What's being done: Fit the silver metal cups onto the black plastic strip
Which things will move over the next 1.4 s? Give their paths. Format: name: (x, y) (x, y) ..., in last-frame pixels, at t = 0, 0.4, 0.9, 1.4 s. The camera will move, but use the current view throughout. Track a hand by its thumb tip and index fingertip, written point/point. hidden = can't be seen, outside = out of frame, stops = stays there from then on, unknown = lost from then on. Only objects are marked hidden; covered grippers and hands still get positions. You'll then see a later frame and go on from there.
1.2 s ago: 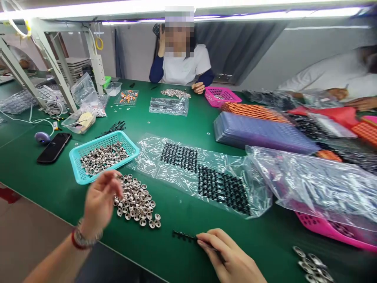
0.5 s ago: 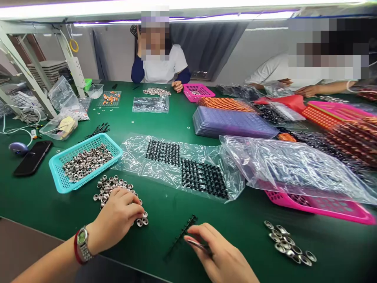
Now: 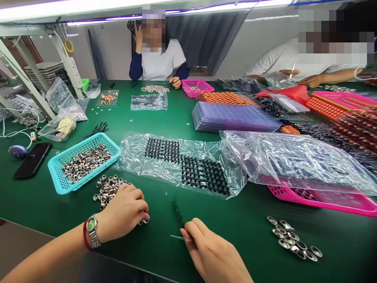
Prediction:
black plastic strip: (180, 220) (179, 233) (180, 228) (180, 223)
metal tweezers: (187, 240) (191, 239) (237, 237) (232, 230)
left hand: (146, 211)/(145, 217) (144, 210)/(142, 216) (166, 252)/(172, 262) (187, 255)/(184, 251)
right hand: (188, 229)/(189, 244) (192, 228)/(187, 232) (252, 222)/(228, 231) (208, 217)/(210, 221)

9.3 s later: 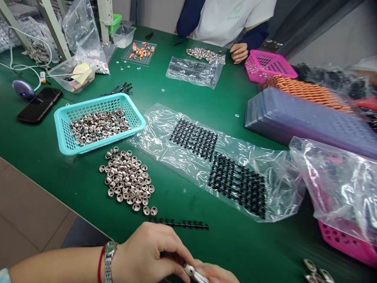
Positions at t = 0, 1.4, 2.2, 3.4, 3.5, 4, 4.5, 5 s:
metal tweezers: hidden (243, 263) (239, 265) (244, 198) (244, 198) (246, 205) (256, 216) (246, 212)
left hand: outside/(200, 273) (149, 201)/(151, 204) (177, 225)/(179, 227) (153, 232)/(173, 241) (139, 224)/(159, 231) (137, 220)/(153, 228) (134, 221)/(154, 230) (134, 220)/(153, 228)

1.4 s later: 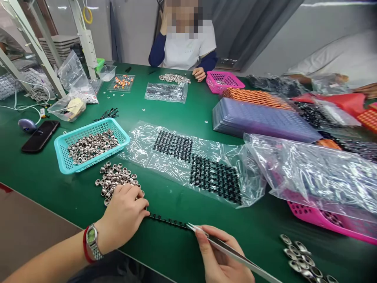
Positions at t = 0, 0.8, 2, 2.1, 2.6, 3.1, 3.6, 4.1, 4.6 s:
black plastic strip: (169, 222) (176, 224) (167, 219) stops
metal tweezers: (231, 252) (224, 251) (218, 191) (219, 192) (220, 196) (228, 204) (222, 203) (229, 212) (225, 204)
left hand: (144, 208)/(147, 211) (171, 227)/(174, 229) (148, 232)/(164, 236) (136, 228)/(151, 229) (134, 225)/(148, 228) stops
right hand: (196, 228)/(198, 231) (193, 227)/(194, 231) (192, 184)/(193, 187) (193, 185)/(194, 188) (194, 192)/(195, 193) (201, 198)/(201, 199) (198, 198)/(198, 200) (202, 204)/(200, 204) (201, 201)/(200, 202)

